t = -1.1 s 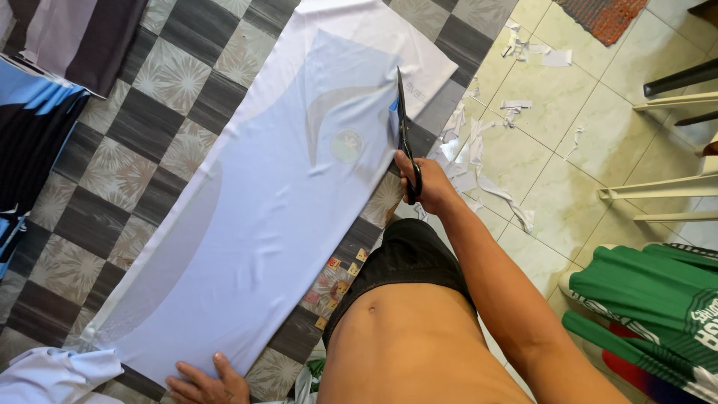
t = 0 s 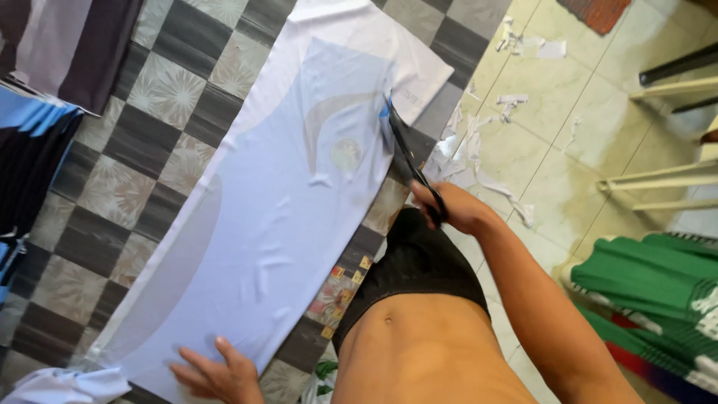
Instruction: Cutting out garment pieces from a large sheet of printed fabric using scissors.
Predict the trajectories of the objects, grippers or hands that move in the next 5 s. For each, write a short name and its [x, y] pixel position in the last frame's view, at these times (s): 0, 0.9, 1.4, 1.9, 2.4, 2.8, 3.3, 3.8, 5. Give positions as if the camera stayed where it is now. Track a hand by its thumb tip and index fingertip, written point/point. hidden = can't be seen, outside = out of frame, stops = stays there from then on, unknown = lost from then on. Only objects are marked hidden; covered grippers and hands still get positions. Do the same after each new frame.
black tailor's scissors: [413, 166] outside outside outside outside [442, 2] [431, 7] [421, 12] [415, 19]
pale blue printed fabric sheet: [280, 208] [280, 208] [295, 200] [302, 194] [309, 186] [313, 180] [318, 175] [323, 170] [331, 161]
left hand: [218, 339]/[178, 351] [457, 86]/[441, 82] [453, 77]/[442, 70] [445, 79]/[446, 83] stops
right hand: [413, 184]/[416, 206] outside outside outside outside outside outside outside outside

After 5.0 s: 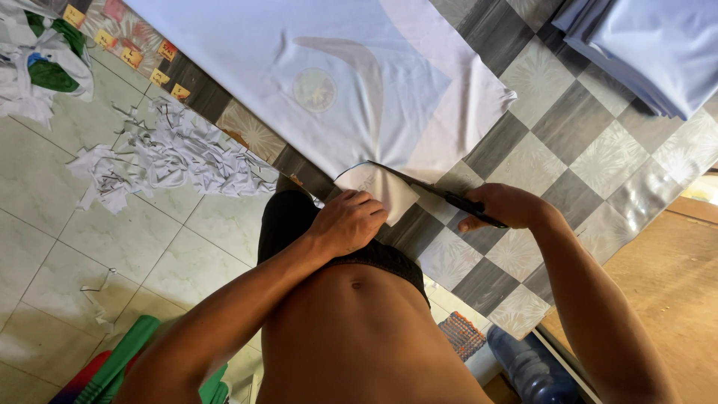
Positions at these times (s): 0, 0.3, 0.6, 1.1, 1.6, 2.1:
black tailor's scissors: [444, 195] [443, 197] [440, 196] [435, 193] [435, 260] [388, 238]
pale blue printed fabric sheet: [292, 56] [288, 54] [281, 57] [282, 64] [281, 1] [281, 1]
small white fabric offcut: hidden hidden hidden [378, 190] [236, 195] hidden
left hand: [381, 217]/[379, 219] [381, 217]/[375, 221] [381, 218]/[375, 223] [380, 219]/[373, 225] [321, 190]/[330, 177] [349, 158]/[352, 113]
right hand: [457, 232]/[475, 219] [455, 230]/[473, 220] [453, 229]/[465, 219] [449, 227]/[461, 217] [436, 298]/[441, 300] [366, 263]/[369, 275]

